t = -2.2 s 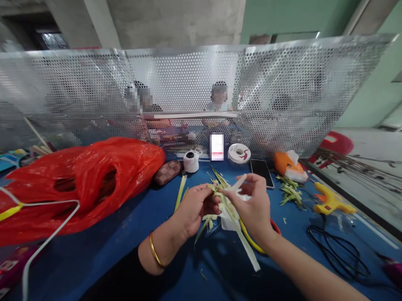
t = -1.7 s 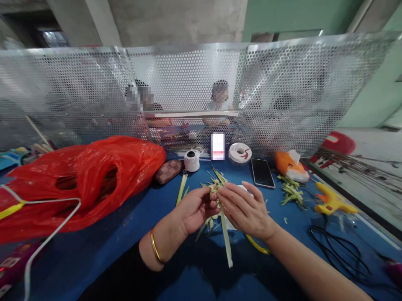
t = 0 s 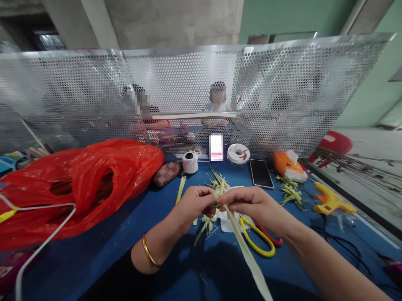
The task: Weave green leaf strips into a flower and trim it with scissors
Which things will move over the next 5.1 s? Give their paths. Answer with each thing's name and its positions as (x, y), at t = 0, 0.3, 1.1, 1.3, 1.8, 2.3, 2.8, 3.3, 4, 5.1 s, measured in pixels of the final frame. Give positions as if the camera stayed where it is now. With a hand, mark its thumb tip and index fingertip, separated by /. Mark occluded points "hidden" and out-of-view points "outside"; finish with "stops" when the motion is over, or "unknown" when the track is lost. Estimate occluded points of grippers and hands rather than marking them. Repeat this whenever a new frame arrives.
woven green leaf strips: (218, 198) (220, 198) (220, 203) (220, 203) (222, 205) (223, 204) (222, 200) (221, 196) stops
left hand: (223, 198)/(221, 204) (227, 198)/(222, 207) (224, 201)/(224, 206) (224, 200)/(223, 206) (222, 207)/(225, 208) (224, 199)/(225, 209) (225, 194)/(226, 206) (222, 192)/(221, 201) stops
right hand: (227, 205)/(219, 205) (235, 190)/(231, 195) (234, 195)/(237, 206) (237, 199)/(243, 207) (240, 203)/(243, 209) (236, 205)/(239, 211) (227, 197)/(228, 199) (230, 196)/(227, 199) (230, 192)/(230, 196) (228, 195)/(232, 202)

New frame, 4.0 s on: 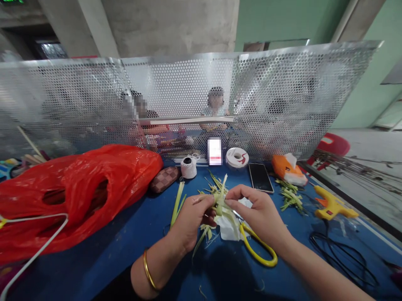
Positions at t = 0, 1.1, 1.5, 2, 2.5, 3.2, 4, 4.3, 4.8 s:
woven green leaf strips: (220, 202) (219, 202) (221, 205) (230, 216) (223, 207) (228, 211) (232, 218) (235, 225) (232, 225)
left hand: (218, 198)/(217, 207) (218, 199)/(219, 206) (223, 201)/(223, 209) (232, 211)/(226, 223) (222, 202)/(222, 220) (226, 206)/(227, 221) (234, 214)/(228, 227) (236, 225)/(229, 241) (235, 222)/(234, 237)
right hand: (228, 199)/(229, 203) (227, 202)/(231, 209) (223, 196)/(225, 205) (229, 188)/(230, 198) (223, 194)/(225, 201) (225, 193)/(227, 202) (224, 195)/(229, 205) (224, 197)/(229, 206) (221, 200)/(224, 209)

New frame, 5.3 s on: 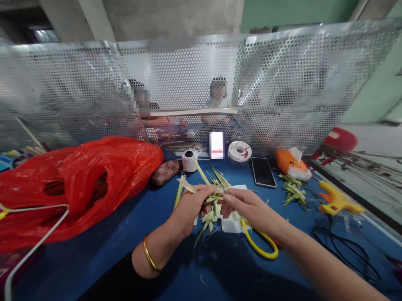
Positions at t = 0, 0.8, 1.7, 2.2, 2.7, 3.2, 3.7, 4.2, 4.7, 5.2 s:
woven green leaf strips: (217, 194) (211, 189) (215, 189) (214, 189) (216, 191) (216, 191) (222, 201) (222, 209) (239, 235) (236, 224)
left hand: (218, 185)/(219, 201) (213, 183)/(214, 192) (215, 184)/(216, 194) (222, 193)/(216, 189) (220, 192)/(212, 187) (221, 190)/(218, 187) (220, 208)/(231, 197) (236, 223)/(233, 225) (248, 243)/(244, 245) (239, 209)/(250, 229)
right hand: (219, 194)/(222, 211) (229, 192)/(230, 204) (216, 209)/(212, 204) (220, 211)/(213, 212) (217, 217)/(207, 220) (216, 221)/(210, 219) (217, 220)/(210, 215) (226, 206)/(225, 213) (231, 190)/(239, 200) (228, 189)/(223, 199)

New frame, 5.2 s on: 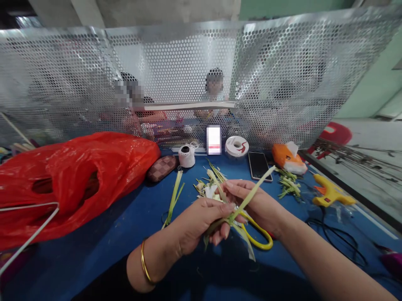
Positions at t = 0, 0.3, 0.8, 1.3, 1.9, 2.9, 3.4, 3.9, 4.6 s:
woven green leaf strips: (231, 219) (231, 219) (232, 225) (213, 191) (216, 194) (209, 185) stops
left hand: (235, 203)/(245, 223) (237, 207)/(246, 224) (240, 217)/(248, 233) (216, 182)/(221, 193) (228, 197)/(221, 200) (217, 186)/(218, 182) (219, 189)/(222, 184) (216, 187)/(218, 183) (214, 187)/(216, 183)
right hand: (224, 184)/(219, 194) (220, 193)/(223, 199) (218, 194)/(223, 201) (219, 195)/(229, 205) (226, 191)/(234, 201) (214, 200)/(215, 207) (212, 206)/(218, 214) (212, 209)/(222, 220) (208, 209)/(218, 221)

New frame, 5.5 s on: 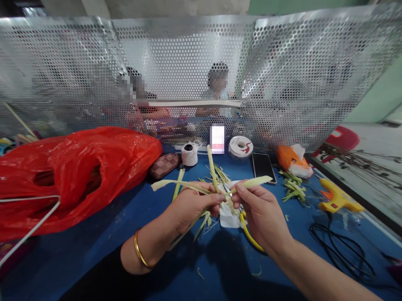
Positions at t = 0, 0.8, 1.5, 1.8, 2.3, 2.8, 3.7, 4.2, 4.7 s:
woven green leaf strips: (221, 195) (216, 195) (209, 216) (209, 215) (212, 213) (214, 213) (214, 217) (215, 228) (214, 234)
left hand: (228, 199)/(224, 201) (216, 202)/(217, 200) (213, 220)/(212, 223) (212, 220)/(212, 224) (211, 221)/(215, 221) unknown
right hand: (235, 184)/(234, 189) (231, 187)/(225, 196) (235, 218)/(236, 227) (228, 223)/(228, 224) (234, 217)/(235, 211) (231, 224)/(228, 204) (218, 219)/(217, 218) (219, 221)/(224, 229) (234, 212)/(239, 235)

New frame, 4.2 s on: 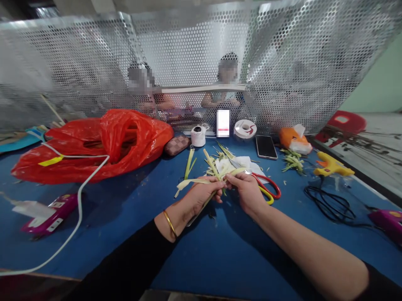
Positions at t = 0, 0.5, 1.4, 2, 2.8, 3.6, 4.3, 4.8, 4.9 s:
woven green leaf strips: (222, 181) (221, 183) (226, 189) (228, 193) (228, 192) (231, 195) (235, 204) (232, 193) (232, 189)
left hand: (228, 183)/(226, 188) (225, 184)/(226, 187) (229, 188)/(231, 191) (233, 195)/(231, 199) (233, 192)/(231, 196) (235, 191)/(237, 198) (242, 204)/(242, 213) (239, 189)/(240, 195) (236, 184)/(240, 193)
right hand: (225, 174)/(229, 182) (237, 163)/(241, 182) (222, 177)/(229, 185) (224, 175)/(233, 183) (223, 176)/(229, 184) (226, 176)/(224, 181) (220, 181)/(224, 185) unknown

